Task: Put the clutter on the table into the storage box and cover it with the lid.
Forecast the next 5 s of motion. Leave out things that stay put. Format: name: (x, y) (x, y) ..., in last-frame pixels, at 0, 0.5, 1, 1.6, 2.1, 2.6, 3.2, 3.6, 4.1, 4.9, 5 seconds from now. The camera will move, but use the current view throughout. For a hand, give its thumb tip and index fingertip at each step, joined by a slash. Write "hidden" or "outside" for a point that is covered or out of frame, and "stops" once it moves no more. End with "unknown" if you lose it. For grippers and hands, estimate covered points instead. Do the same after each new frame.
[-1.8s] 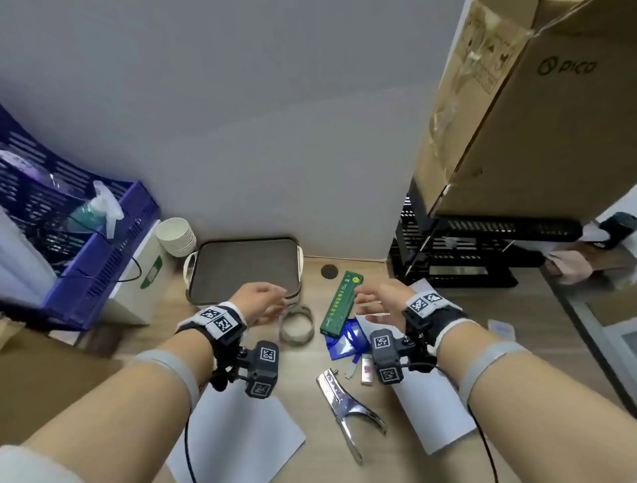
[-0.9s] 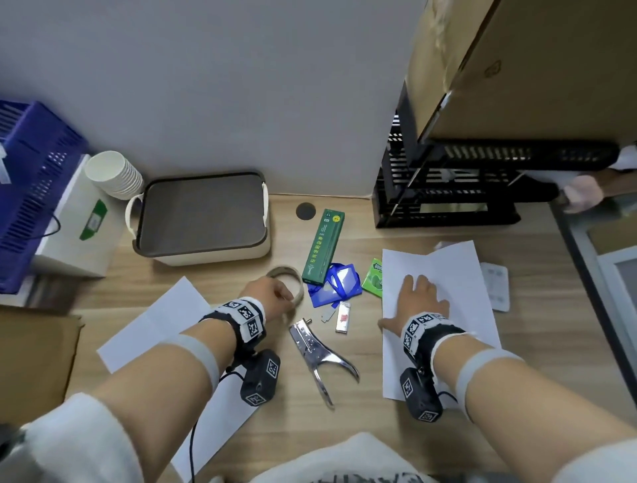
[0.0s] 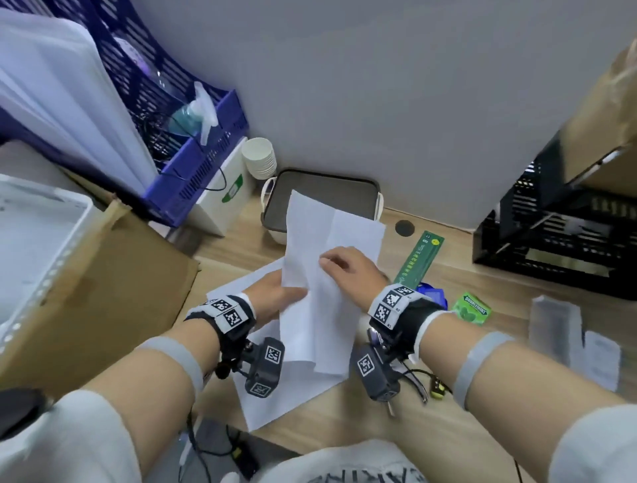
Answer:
dark brown box lid: (326, 194) (326, 194) (324, 203) (320, 198) (326, 207) (336, 203) (269, 261) (264, 313) (285, 331) stops
white paper sheet: (326, 282) (264, 328) (276, 352) stops
roll of clear tape: (372, 286) (372, 286) (372, 286) (372, 286) (372, 286) (372, 286) (372, 286) (372, 286) (372, 286) (337, 215) (326, 214)
long dark green box: (419, 261) (419, 261) (419, 261) (419, 261) (419, 261) (419, 261) (419, 261) (419, 261) (419, 261) (425, 250) (427, 247)
left hand: (310, 292)/(318, 280) (236, 336)/(211, 350) (279, 220)/(277, 224) (274, 208)/(271, 215) (278, 224)/(273, 222) (278, 210)/(282, 214) (201, 221)/(226, 236) (223, 302)/(219, 301) (358, 296)/(347, 297) (321, 222)/(327, 214) (312, 219)/(313, 213)
right hand: (322, 261)/(320, 260) (328, 287)/(321, 280) (366, 236)/(370, 242) (361, 231)/(364, 233) (366, 237)/(373, 237) (373, 242)/(378, 245) (341, 280)/(334, 265) (335, 329)/(332, 316) (433, 319)/(437, 310) (403, 267)/(431, 269) (408, 256)/(430, 265)

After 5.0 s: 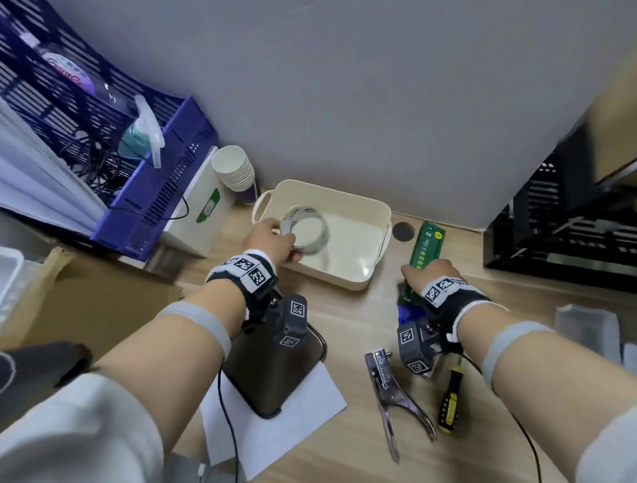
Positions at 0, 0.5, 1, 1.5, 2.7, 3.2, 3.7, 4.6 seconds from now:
roll of clear tape: (305, 230) (285, 241) (295, 244) stops
long dark green box: (423, 259) (321, 195) (320, 220) (344, 224) stops
blue badge holder with lanyard: (410, 313) (410, 313) (410, 313) (410, 313) (430, 289) (320, 214) (335, 222) (339, 241)
small white and red box: (427, 363) (427, 363) (427, 363) (427, 363) (462, 285) (368, 221) (355, 271) (355, 271)
green gum pack: (472, 337) (472, 337) (472, 337) (472, 337) (472, 337) (472, 337) (477, 333) (484, 328)
left hand: (288, 239)/(290, 231) (267, 233)/(263, 225) (266, 251)/(272, 246) (361, 294)/(353, 308) (424, 297)/(432, 291) (316, 226)/(319, 223) (322, 237)/(316, 231) (462, 339)/(459, 307)
right hand: (403, 269)/(430, 275) (337, 228)/(348, 216) (350, 229)/(346, 223) (423, 223)/(422, 232) (450, 294)/(465, 283) (365, 228)/(366, 218) (362, 253)/(364, 241) (477, 359)/(498, 306)

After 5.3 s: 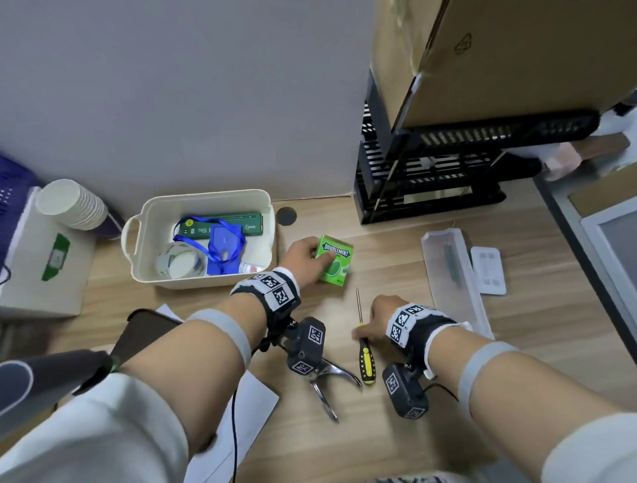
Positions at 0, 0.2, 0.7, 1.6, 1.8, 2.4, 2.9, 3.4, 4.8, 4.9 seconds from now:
green gum pack: (334, 260) (296, 244) (200, 242) (221, 263) stops
yellow and black screwdriver: (365, 347) (356, 324) (244, 205) (250, 245) stops
translucent mesh zip pouch: (455, 281) (455, 281) (455, 281) (455, 281) (452, 267) (423, 277) (399, 274) (355, 259) (178, 239) (172, 233)
small flat white case: (488, 270) (488, 270) (488, 270) (488, 270) (488, 270) (488, 270) (484, 265) (390, 242) (269, 224) (269, 224)
left hand: (333, 253)/(331, 253) (297, 236)/(296, 235) (200, 249)/(198, 245) (272, 233)/(285, 230) (339, 258)/(347, 261) (420, 281)/(402, 278) (398, 267)/(387, 269) (339, 236)/(346, 241) (202, 244)/(210, 254) (198, 249)/(193, 258)
right hand: (354, 334)/(378, 327) (351, 322)/(362, 322) (234, 197)/(242, 196) (312, 242)/(321, 224) (403, 272)/(428, 250) (433, 285)/(432, 278) (471, 283)/(502, 262) (375, 265)/(386, 243) (276, 227)/(280, 212) (286, 228)/(287, 214)

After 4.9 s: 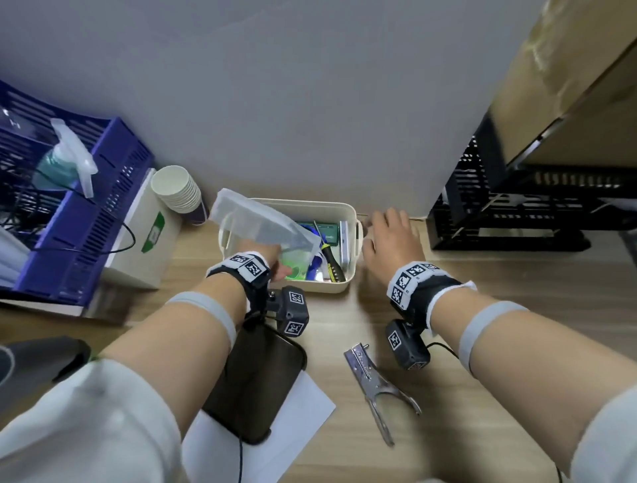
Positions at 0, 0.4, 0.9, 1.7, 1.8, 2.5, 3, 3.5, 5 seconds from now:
translucent mesh zip pouch: (265, 229) (256, 223) (268, 236) (283, 252) (286, 252) (305, 255) (305, 255) (297, 253) (279, 265)
left hand: (279, 247)/(276, 255) (253, 246)/(251, 228) (280, 257)/(283, 265) (300, 263)/(297, 248) (312, 255)/(309, 243) (423, 249)/(425, 248) (400, 242)/(406, 235) (342, 247)/(337, 246) (207, 337)/(194, 332)
right hand: (371, 241)/(373, 228) (338, 247)/(334, 232) (323, 239)/(317, 217) (324, 256)/(333, 256) (329, 247)/(334, 244) (504, 301)/(504, 300) (500, 273)/(504, 268) (435, 267)/(433, 261) (250, 271)/(241, 270)

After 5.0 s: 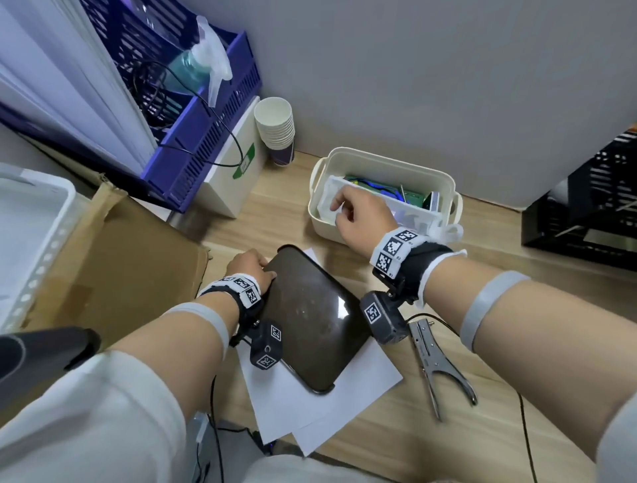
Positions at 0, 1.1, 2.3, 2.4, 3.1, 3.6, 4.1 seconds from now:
dark brown box lid: (311, 319) (291, 275) (383, 175) (384, 179) (387, 190) (390, 191) (384, 193)
left hand: (275, 273)/(264, 265) (235, 215)/(241, 241) (312, 167)/(315, 160) (312, 170)/(319, 161) (318, 176)/(316, 167) (317, 185)/(320, 169) (315, 187)/(312, 163)
right hand: (344, 216)/(335, 212) (315, 234)/(323, 245) (447, 234)/(440, 234) (442, 234)/(430, 234) (452, 230)/(446, 221) (452, 229)/(459, 228) (447, 224)/(457, 229)

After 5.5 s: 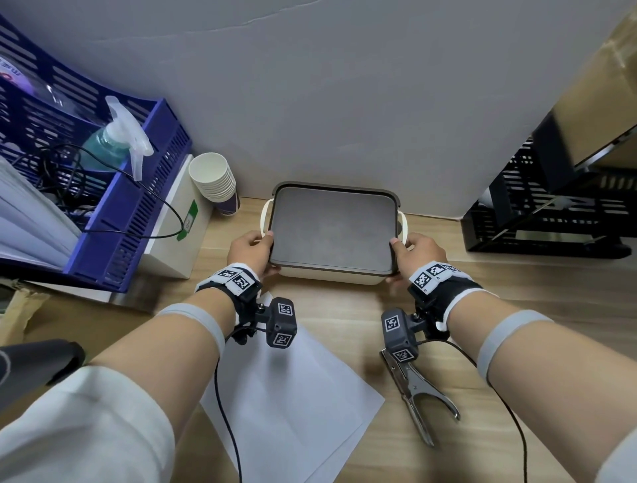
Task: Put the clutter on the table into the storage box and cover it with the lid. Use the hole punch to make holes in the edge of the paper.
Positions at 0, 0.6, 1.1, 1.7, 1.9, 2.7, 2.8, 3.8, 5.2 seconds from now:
dark brown box lid: (333, 229) (302, 227) (290, 230) stops
cream storage box with handles: (333, 240) (302, 237) (290, 250) stops
white paper sheet: (291, 398) (291, 398) (290, 397) (293, 397) (306, 345) (357, 284) (362, 284) (323, 380) (354, 376)
white paper sheet: hidden hidden (316, 482) (295, 405) (306, 353) (362, 293) (367, 294) (325, 385) (360, 385)
metal plier hole punch: (417, 388) (417, 388) (417, 388) (417, 388) (417, 388) (417, 388) (417, 388) (411, 389) (446, 342)
left hand: (272, 232)/(275, 241) (244, 244)/(242, 241) (250, 329)/(230, 315) (253, 340)/(234, 328) (257, 313)/(217, 307) (328, 278)/(316, 273) (326, 274)/(316, 272) (312, 316)/(310, 329) (350, 316)/(346, 300)
right hand: (395, 237)/(400, 254) (365, 252)/(361, 238) (325, 284)/(338, 288) (327, 358)/(321, 355) (351, 327)/(342, 319) (385, 288)/(381, 278) (389, 285)/(383, 279) (412, 429)/(429, 376) (452, 326)/(434, 339)

